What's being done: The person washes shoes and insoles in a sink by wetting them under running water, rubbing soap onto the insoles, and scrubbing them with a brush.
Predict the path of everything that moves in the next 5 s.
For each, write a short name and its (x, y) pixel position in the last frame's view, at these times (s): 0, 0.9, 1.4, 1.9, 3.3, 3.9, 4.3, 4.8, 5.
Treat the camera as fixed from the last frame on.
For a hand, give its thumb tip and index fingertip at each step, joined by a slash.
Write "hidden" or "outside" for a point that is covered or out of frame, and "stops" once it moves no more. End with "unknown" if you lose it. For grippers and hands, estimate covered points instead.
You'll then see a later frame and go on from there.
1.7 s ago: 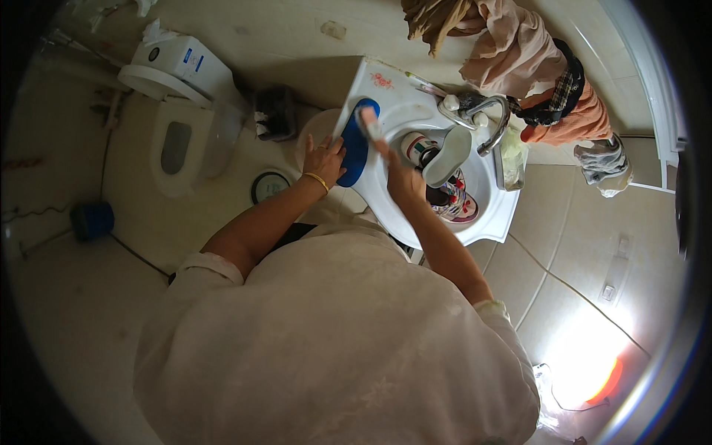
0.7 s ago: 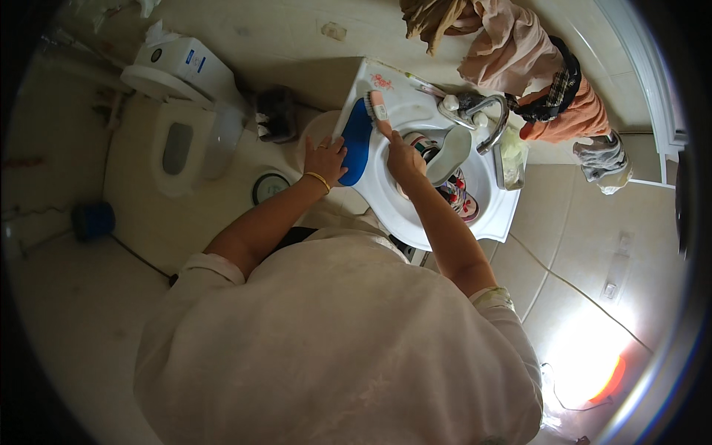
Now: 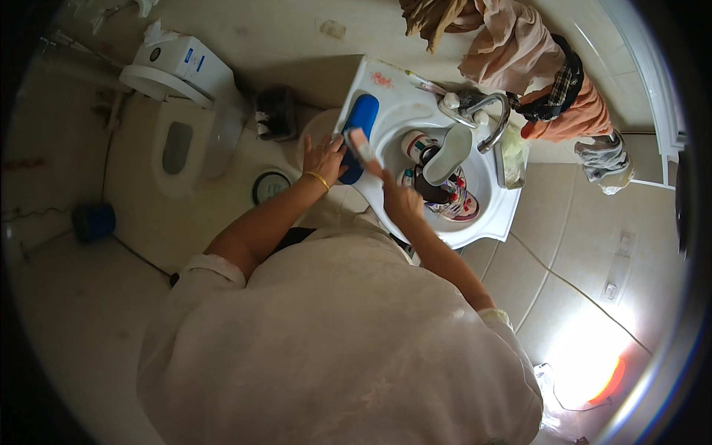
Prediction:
pink scrub brush: (367, 155) (373, 159) (373, 142) (406, 181) (525, 191) (519, 181) (516, 221) (400, 169) (374, 160)
blue insole: (357, 133) (355, 135) (357, 135) (356, 124) (464, 186) stops
gray-green insole: (448, 155) (448, 155) (448, 155) (448, 155) (448, 152) (442, 148) (357, 123) (364, 129) (366, 124)
left hand: (343, 166)/(342, 148) (345, 164)/(343, 145) (353, 176)/(344, 145) (352, 167)/(350, 141) (428, 168)/(426, 142) (422, 160)/(418, 148) (345, 148)/(342, 139) (351, 173)/(352, 154) (355, 182)/(357, 164)
right hand: (386, 180)/(387, 163) (391, 188)/(393, 172) (391, 176)/(393, 162) (422, 215)/(423, 201) (530, 213)/(529, 212) (526, 195)/(530, 207) (524, 248)/(517, 247) (428, 197)/(422, 190) (400, 192)/(396, 176)

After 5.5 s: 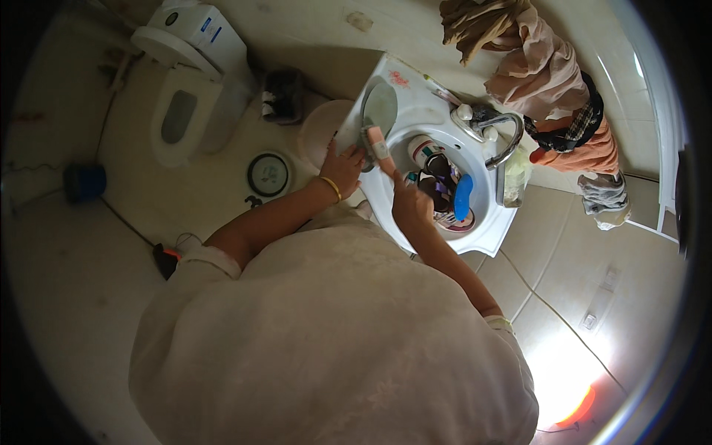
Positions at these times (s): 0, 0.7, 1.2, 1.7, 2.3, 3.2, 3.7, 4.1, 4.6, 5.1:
pink scrub brush: (382, 152) (385, 121) (377, 152) (386, 153) (404, 114) (402, 105) (396, 113) (398, 106) (391, 137) (389, 153)
right hand: (403, 186)/(401, 164) (399, 161)/(400, 145) (398, 184)/(396, 164) (407, 184)/(406, 168) (415, 149)/(416, 135) (413, 137)/(413, 129) (406, 147)/(407, 132) (408, 141)/(408, 128) (406, 171)/(407, 161) (405, 181)/(405, 171)

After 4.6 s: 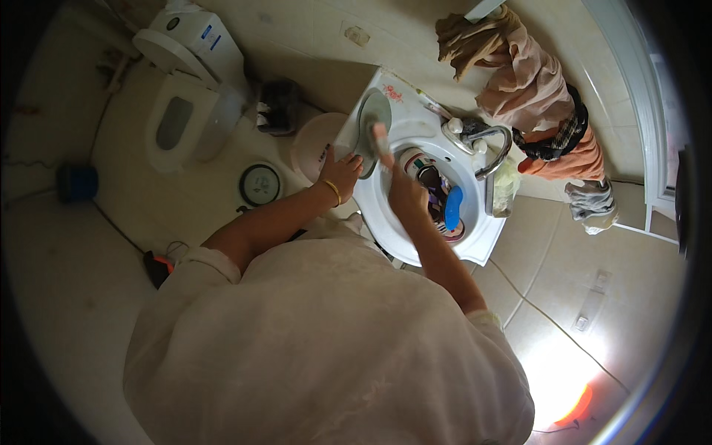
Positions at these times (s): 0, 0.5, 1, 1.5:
pink scrub brush: (384, 149) (382, 164) (379, 147) (382, 136)
right hand: (398, 181)/(399, 173) (397, 191)/(398, 182) (395, 165)/(397, 157) (395, 157)/(397, 146)

